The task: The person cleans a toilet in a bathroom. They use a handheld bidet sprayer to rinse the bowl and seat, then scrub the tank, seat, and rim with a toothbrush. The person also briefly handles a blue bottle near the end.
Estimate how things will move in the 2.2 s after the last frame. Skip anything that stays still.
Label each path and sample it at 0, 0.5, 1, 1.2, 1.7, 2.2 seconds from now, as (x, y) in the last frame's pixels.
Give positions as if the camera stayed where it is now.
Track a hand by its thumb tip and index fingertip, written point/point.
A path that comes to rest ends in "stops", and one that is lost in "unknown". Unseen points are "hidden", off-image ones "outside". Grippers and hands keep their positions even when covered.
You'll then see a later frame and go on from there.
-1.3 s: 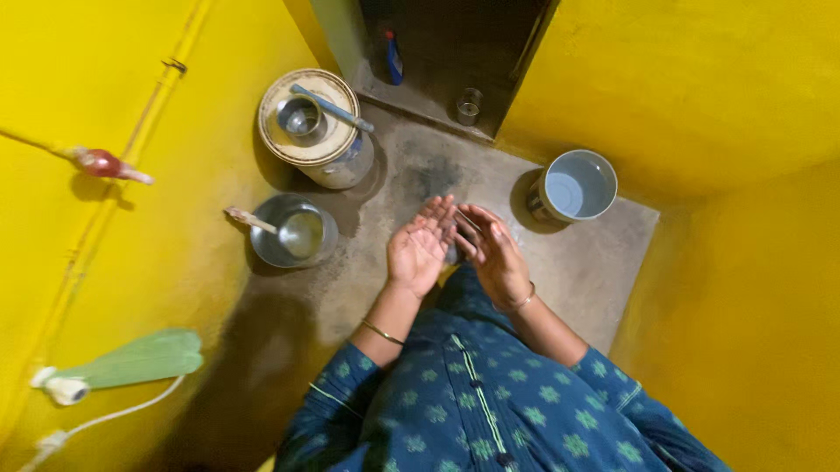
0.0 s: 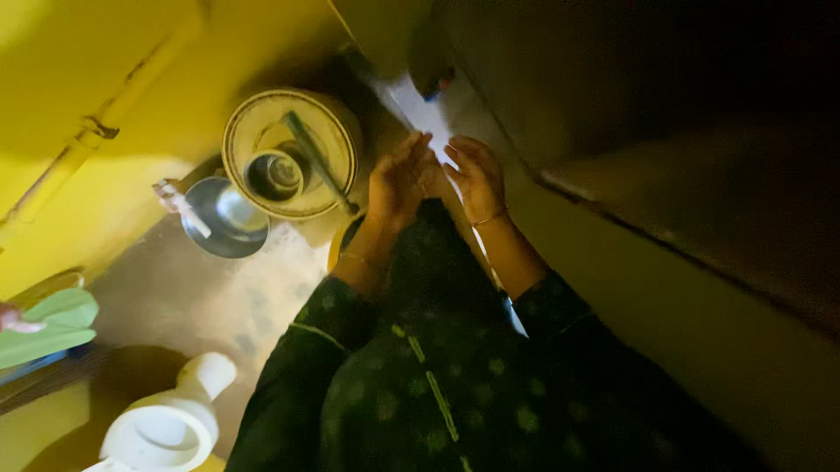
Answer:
blue cleaner bottle with red cap: (434, 87) (434, 87) (455, 69) (448, 95) (419, 211) (390, 323)
left hand: (393, 156)/(419, 138) (426, 120)/(435, 110) (413, 124)/(417, 113) (427, 140)/(418, 123) (425, 245)/(411, 239) (432, 429)/(419, 430)
right hand: (464, 158)/(461, 144) (466, 70)/(466, 61) (462, 58)/(460, 47) (459, 83)/(455, 71) (431, 254)/(406, 241) (438, 425)/(400, 430)

